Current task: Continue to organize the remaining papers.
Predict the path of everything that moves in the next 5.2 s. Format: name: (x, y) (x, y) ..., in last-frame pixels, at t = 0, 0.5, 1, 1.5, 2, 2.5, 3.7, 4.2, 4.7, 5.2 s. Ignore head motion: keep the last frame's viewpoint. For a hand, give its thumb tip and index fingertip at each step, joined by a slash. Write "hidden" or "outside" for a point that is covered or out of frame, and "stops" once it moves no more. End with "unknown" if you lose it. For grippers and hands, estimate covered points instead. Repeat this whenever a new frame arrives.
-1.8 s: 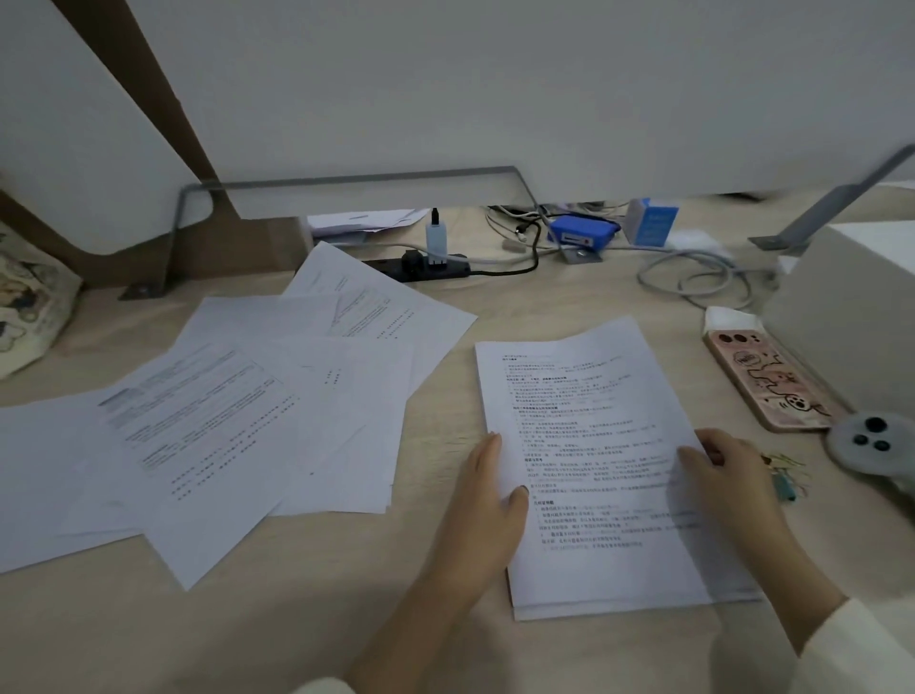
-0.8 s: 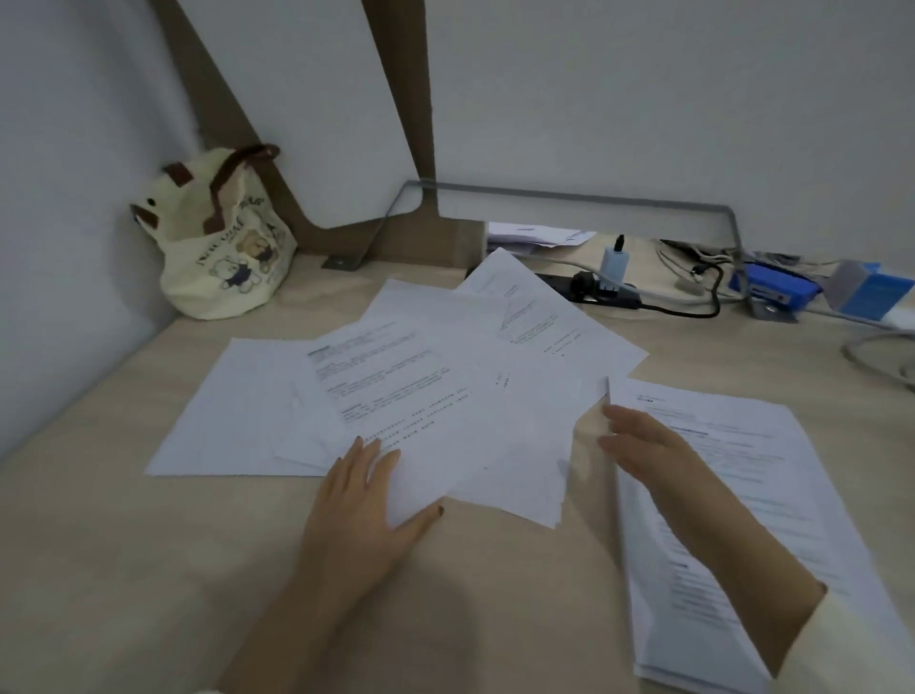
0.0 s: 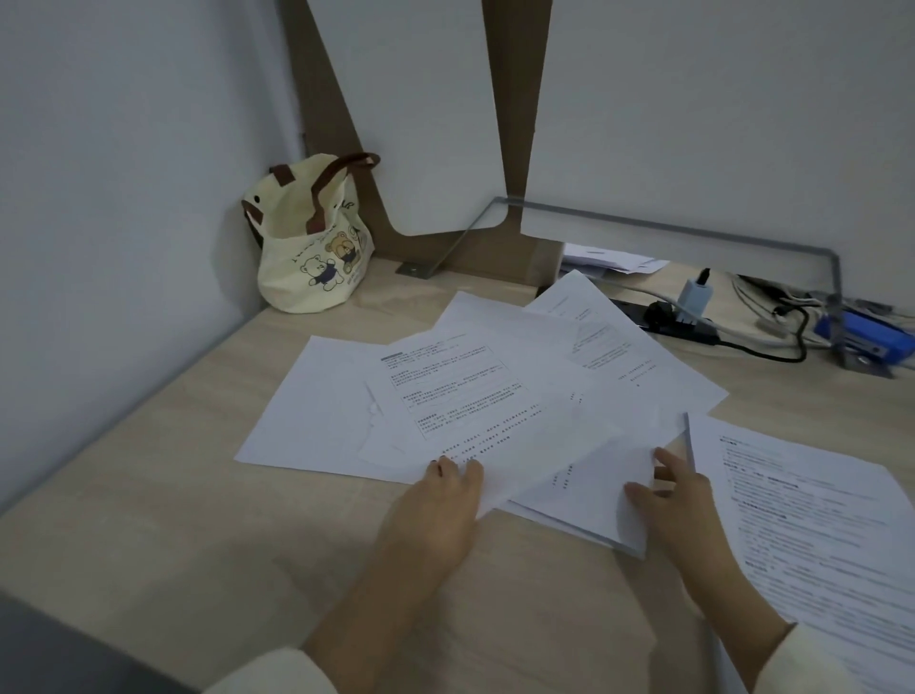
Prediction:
sheet with boxed text: (472, 401) (424, 344) (464, 437) (433, 454) (475, 454) (448, 490) (358, 489) (346, 485) (344, 487) (319, 512)
printed sheet: (593, 479) (568, 396) (600, 414) (636, 385) (321, 425) (569, 511) (360, 649) (349, 639) (346, 660) (362, 663)
sheet with dense text: hidden (554, 444) (554, 444) (554, 444) (554, 444) (554, 444) (554, 444) (445, 436) (439, 392) (1, 573)
left hand: (456, 500)/(467, 459) (343, 412)/(354, 372) (372, 475)/(396, 466) (381, 508)/(361, 459) (419, 460)/(428, 470) (367, 488)/(390, 488) (267, 495)/(221, 444) (251, 496)/(212, 450) (247, 502)/(222, 456) (267, 472)/(289, 456)
right hand: (624, 479)/(651, 445) (655, 492)/(640, 471) (638, 478)/(622, 458) (679, 426)/(671, 381) (534, 546)/(511, 550) (624, 481)/(601, 481) (531, 489)/(544, 447) (544, 485)/(546, 458) (581, 417)/(570, 426) (368, 510)/(353, 484)

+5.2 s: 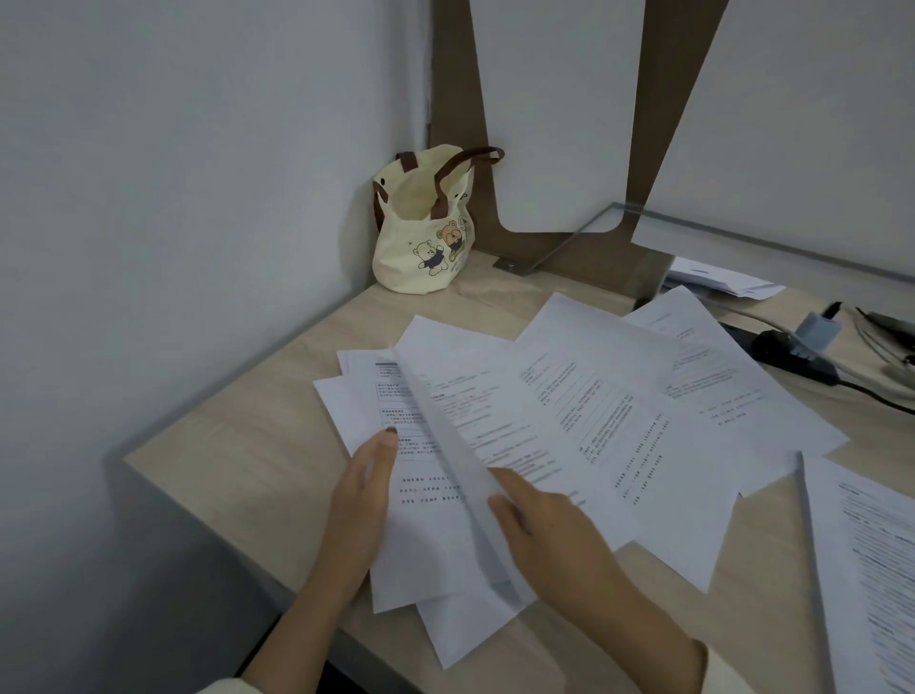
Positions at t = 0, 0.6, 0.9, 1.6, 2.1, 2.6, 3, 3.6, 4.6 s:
sheet with boxed text: (422, 479) (441, 483) (428, 476) (429, 494) (431, 550) hidden hidden hidden hidden
printed sheet: (465, 625) (484, 611) (461, 608) (465, 613) (459, 613) hidden hidden hidden hidden
sheet with dense text: (493, 444) (531, 424) (530, 432) (494, 442) (460, 471) (404, 487) (381, 529) hidden hidden
sheet with boxed text: (622, 436) (622, 436) (622, 436) (622, 436) (622, 436) (599, 432) (610, 425) (441, 515) (629, 430)
left hand: (395, 432)/(408, 421) (418, 449)/(411, 436) (417, 456)/(405, 424) (413, 467)/(411, 433) (427, 448)/(399, 416) (345, 476)/(347, 429) (327, 490)/(337, 449) (407, 496)/(407, 452) (511, 396)/(532, 349)
right hand: (487, 484)/(469, 458) (607, 505)/(624, 462) (539, 555)/(547, 494) (490, 518)/(510, 477) (464, 525)/(449, 505) (609, 523)/(613, 455) (681, 481)/(667, 465) (419, 611)/(407, 548) (755, 417)/(754, 358)

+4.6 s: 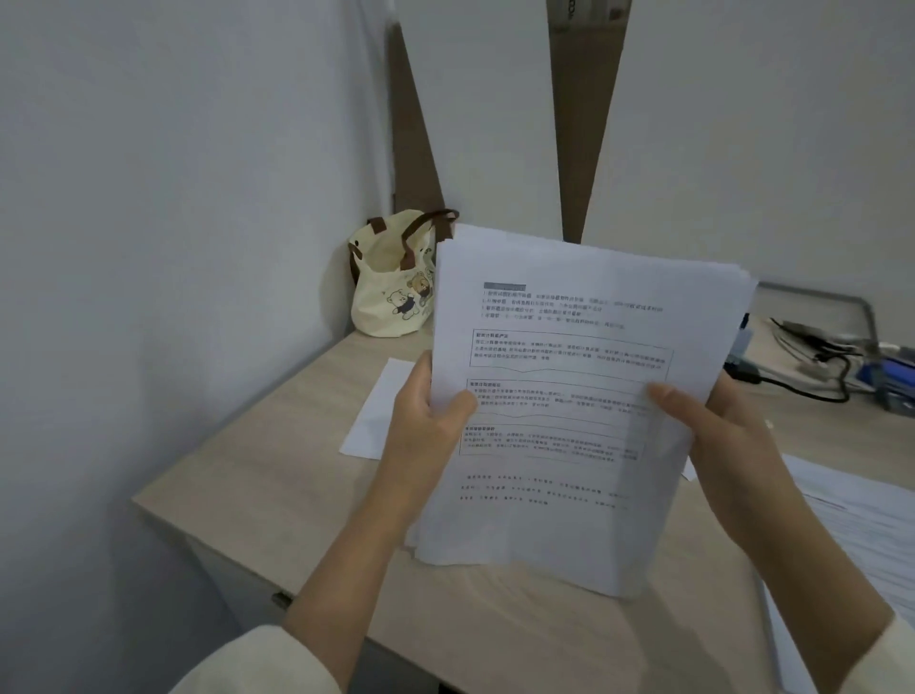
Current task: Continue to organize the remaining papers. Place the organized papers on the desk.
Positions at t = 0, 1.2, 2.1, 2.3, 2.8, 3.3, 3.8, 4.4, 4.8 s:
thick stack of printed papers: (858, 544) (858, 544) (858, 544) (902, 617) (882, 613) (844, 564) stops
sheet with boxed text: (565, 408) (724, 475) (874, 596) (871, 600) (869, 605) (842, 556) stops
thin bunch of printed sheets: (551, 355) (551, 355) (551, 355) (551, 355) (551, 355) (551, 355) (551, 386) (569, 354) (512, 425)
left hand: (472, 391)/(483, 351) (644, 465)/(646, 432) (804, 595)/(786, 535) (860, 641)/(797, 543) outside/(837, 580) (757, 573)/(731, 532) (615, 451)/(585, 426) (539, 378)/(552, 372) (454, 461)/(455, 446)
right hand: (651, 384)/(646, 343) (846, 530)/(835, 509) outside outside outside outside (669, 459)/(681, 434) (677, 487)/(683, 477) (679, 451)/(680, 457)

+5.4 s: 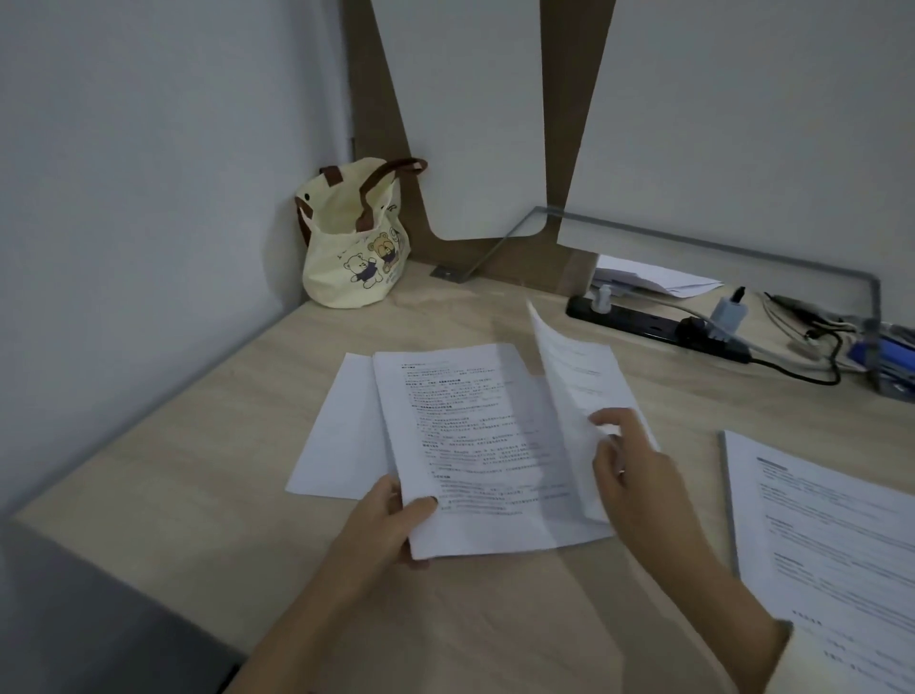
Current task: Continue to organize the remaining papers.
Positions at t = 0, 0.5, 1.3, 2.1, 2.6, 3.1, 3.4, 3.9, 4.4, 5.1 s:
thin bunch of printed sheets: (479, 446) (425, 448) (427, 446) (444, 471) (440, 475) (421, 467) (408, 469) (428, 468) (445, 484) (447, 528)
sheet with boxed text: (593, 408) (528, 452) (527, 454) (563, 414) (505, 427) (481, 384) (461, 383) (484, 388) hidden hidden
sheet with blank back and boxed text: (346, 429) (346, 429) (346, 429) (346, 429) (346, 429) (346, 429) (511, 435) (536, 429) (467, 383) (455, 449)
left hand: (444, 493)/(433, 482) (416, 458)/(439, 479) (424, 458)/(450, 461) (407, 501)/(396, 522) (414, 474)/(412, 466) (370, 492)/(372, 456) (341, 488)/(347, 452) (366, 491)/(368, 453) (399, 480)/(382, 435) (388, 492)/(376, 436)
right hand: (597, 440)/(580, 423) (460, 515)/(450, 496) (457, 517)/(450, 506) (565, 476)/(547, 433) (494, 570)/(466, 507) (541, 452)/(533, 429) (559, 442)/(561, 445) (550, 448)/(546, 453) (565, 454)/(528, 415) (562, 486)/(532, 488)

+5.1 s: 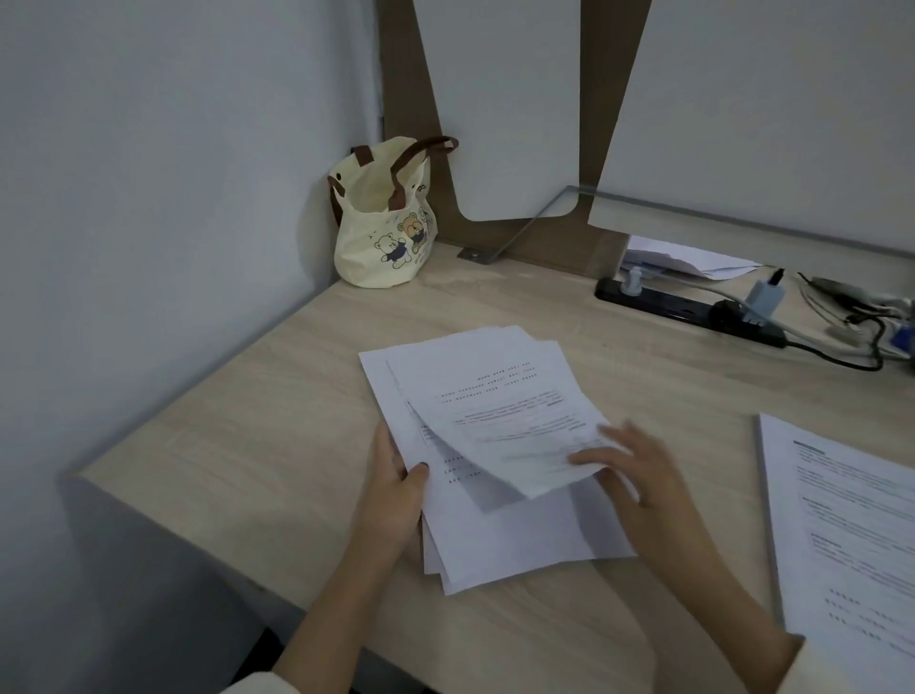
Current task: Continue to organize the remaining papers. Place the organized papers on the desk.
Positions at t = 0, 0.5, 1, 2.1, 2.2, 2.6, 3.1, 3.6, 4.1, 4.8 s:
thick stack of printed papers: (846, 544) (846, 544) (846, 544) (846, 544) (846, 544) (846, 544) (846, 544) (846, 544) outside outside
thin bunch of printed sheets: (479, 501) (456, 382) (407, 370) (521, 449) (538, 404) (647, 367) (648, 381) outside outside hidden
sheet with blank back and boxed text: (500, 415) (516, 446) (526, 468) (530, 437) (552, 394) (719, 367) (715, 389) outside outside (884, 612)
left hand: (423, 464)/(410, 410) (403, 407)/(438, 417) (396, 439)/(406, 440) (465, 418)/(470, 382) (480, 391)/(480, 353) (562, 362)/(554, 308) (550, 419)/(561, 384) (793, 489)/(781, 453) (839, 569)/(861, 541) (672, 508)/(680, 477)

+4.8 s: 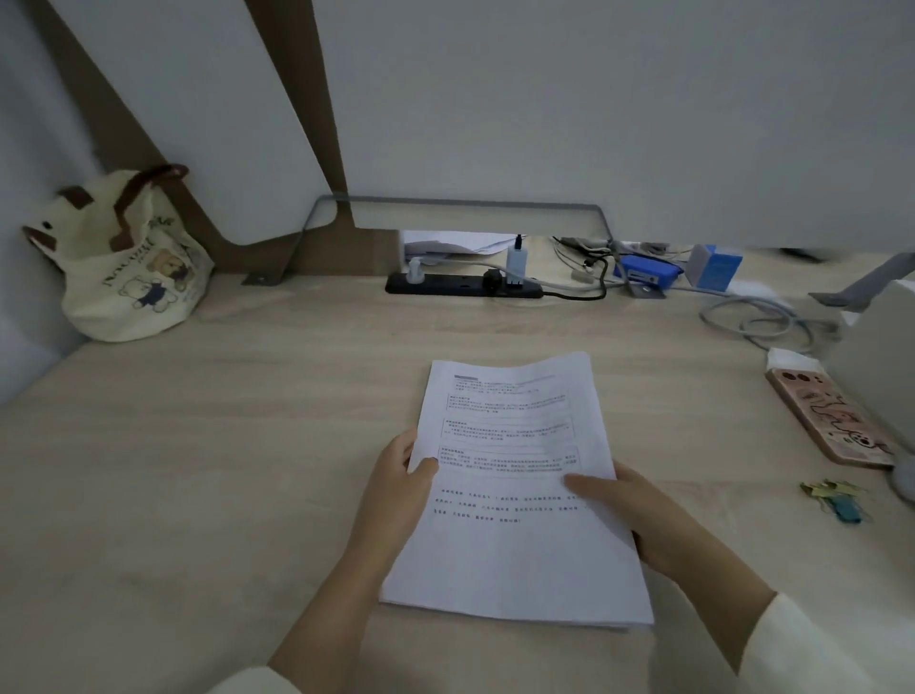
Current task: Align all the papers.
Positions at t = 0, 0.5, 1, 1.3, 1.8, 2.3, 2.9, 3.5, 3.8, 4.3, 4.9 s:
thick stack of printed papers: (515, 486) (439, 311) (417, 365) (395, 368) (399, 372) (385, 381) (400, 348) (416, 324) (416, 326) (431, 389) (435, 415)
sheet with blank back and boxed text: (515, 479) (457, 309) (435, 361) (422, 363) (424, 368) (416, 376) (433, 347) (440, 323) (435, 329) (444, 387) (444, 414)
left hand: (434, 459)/(440, 430) (356, 330)/(354, 296) (347, 386)/(343, 349) (278, 145)/(299, 177) (307, 221)/(305, 208) (316, 222)/(242, 153) (514, 206)/(496, 205) (427, 173)/(396, 200) (302, 239)/(316, 247) (317, 413)/(320, 392) (331, 449)/(346, 432)
right hand: (561, 481)/(547, 461) (536, 348)/(516, 316) (486, 384)/(468, 341) (486, 374)/(467, 332) (495, 352)/(475, 329) (492, 378)/(474, 346) (503, 354)/(485, 321) (522, 409)/(519, 392) (559, 376)/(535, 356) (557, 415)/(541, 394) (547, 432)/(534, 416)

